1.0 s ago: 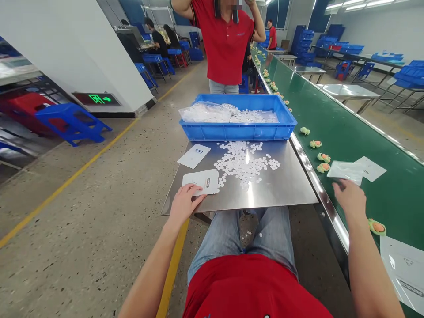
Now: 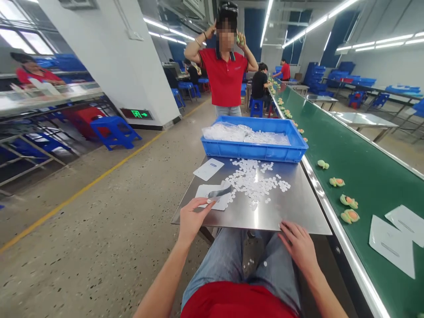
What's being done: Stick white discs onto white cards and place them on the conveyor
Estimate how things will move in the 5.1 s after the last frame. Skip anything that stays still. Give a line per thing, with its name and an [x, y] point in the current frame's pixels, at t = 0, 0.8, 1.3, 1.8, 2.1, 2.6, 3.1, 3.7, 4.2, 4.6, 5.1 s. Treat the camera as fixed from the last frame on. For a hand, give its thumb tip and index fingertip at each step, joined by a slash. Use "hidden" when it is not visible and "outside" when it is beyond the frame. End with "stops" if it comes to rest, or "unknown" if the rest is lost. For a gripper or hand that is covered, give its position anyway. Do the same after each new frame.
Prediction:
white card: [216, 193] [251, 214] [355, 196] [423, 299] stops
white card: hidden hidden [214, 197] [217, 201] [208, 190] [252, 246] [234, 215] [207, 195] stops
left hand: [214, 203]/[211, 205] [250, 217]/[249, 219] [219, 208]/[215, 205] [211, 206]/[211, 205] [203, 199]/[203, 204] [244, 248]/[245, 250] [227, 210]/[232, 211] [255, 185]/[257, 183] [266, 182]/[264, 183] [253, 176]/[257, 177] [265, 187]/[266, 193]
right hand: [285, 235]/[280, 230] [264, 214]/[256, 209] [361, 218]/[364, 218] [283, 200]/[282, 196] [282, 229]/[281, 220] [288, 225]/[284, 224] [289, 220]/[286, 221] [259, 186]/[259, 189] [266, 181]/[264, 184] [271, 180]/[270, 182] [276, 183]/[274, 185]

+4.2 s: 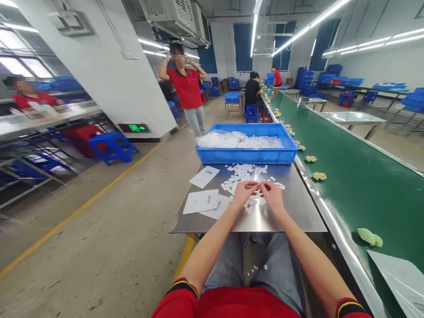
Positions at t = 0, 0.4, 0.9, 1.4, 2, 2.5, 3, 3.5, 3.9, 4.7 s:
white card: [201, 201] [201, 201] [201, 201] [201, 201] [201, 201] [201, 201] [201, 201] [201, 201] [207, 198] [214, 194]
left hand: [261, 184]/[260, 185] [249, 179]/[253, 180] [261, 189]/[262, 195] [266, 187]/[268, 187] [249, 164]/[248, 166] [264, 168]/[261, 174] [271, 193]/[275, 196] [225, 203]/[223, 200] [209, 206]/[212, 205] [215, 199]/[215, 199]
right hand: [261, 182]/[260, 185] [265, 181]/[265, 184] [271, 184]/[270, 186] [269, 178]/[268, 181] [256, 164]/[255, 164] [259, 167]/[259, 168] [282, 191]/[282, 189] [288, 194]/[287, 193] [281, 196]/[281, 194] [246, 188]/[246, 189]

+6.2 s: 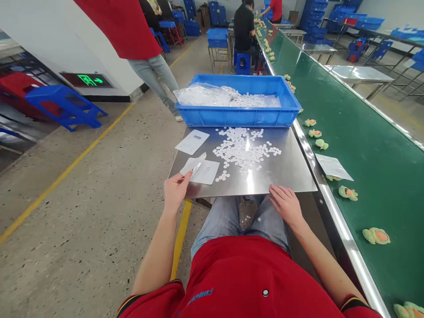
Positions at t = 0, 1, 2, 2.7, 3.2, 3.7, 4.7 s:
white card: [193, 165] [326, 137] [327, 195] stops
white card: [206, 173] [206, 173] [210, 166] [281, 147] [364, 152] stops
white card: [192, 141] [192, 141] [192, 141] [192, 141] [192, 137] [194, 145] [235, 157]
left hand: [191, 173]/[192, 178] [214, 184]/[211, 173] [207, 176]/[206, 175] [234, 170]/[231, 161] [205, 145]/[201, 145] [196, 152]/[196, 152] [225, 171]/[224, 162]
right hand: [273, 198]/[268, 192] [328, 151]/[327, 149] [275, 195]/[273, 191] [298, 160]/[293, 158] [313, 158]/[312, 159] [269, 159]/[268, 159] [254, 158]/[247, 159]

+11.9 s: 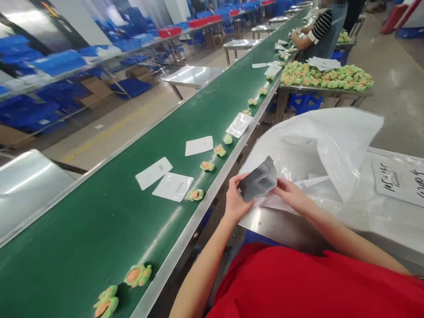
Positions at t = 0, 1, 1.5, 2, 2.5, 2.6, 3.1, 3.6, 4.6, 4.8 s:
stack of white cards: [258, 180] [258, 180] [275, 174] [272, 170] [265, 176] [265, 173] [170, 182] [144, 244] hidden hidden
left hand: [260, 195]/[245, 178] [254, 205]/[258, 189] [277, 201]/[271, 176] [270, 173]/[268, 172] [264, 174]/[257, 172] [262, 174]/[255, 172] [172, 189]/[172, 182] [133, 269]/[137, 251] unknown
right hand: [269, 187]/[265, 183] [276, 188]/[276, 189] [284, 178]/[286, 178] [282, 180]/[280, 172] [278, 182]/[277, 173] [276, 183]/[275, 182] [295, 168]/[293, 168] [148, 265]/[159, 234] unknown

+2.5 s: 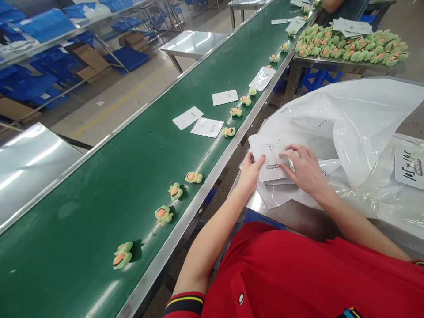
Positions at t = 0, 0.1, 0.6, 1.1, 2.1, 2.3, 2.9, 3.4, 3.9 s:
stack of white cards: [268, 156] [269, 154] [167, 157] [144, 216] hidden outside outside hidden hidden
left hand: [267, 154]/[260, 153] [265, 154]/[258, 152] [170, 165]/[169, 158] [133, 238]/[138, 221] outside outside outside unknown
right hand: [281, 164]/[280, 154] [279, 164]/[278, 163] [301, 149]/[299, 149] [148, 235]/[159, 208] outside outside outside outside outside

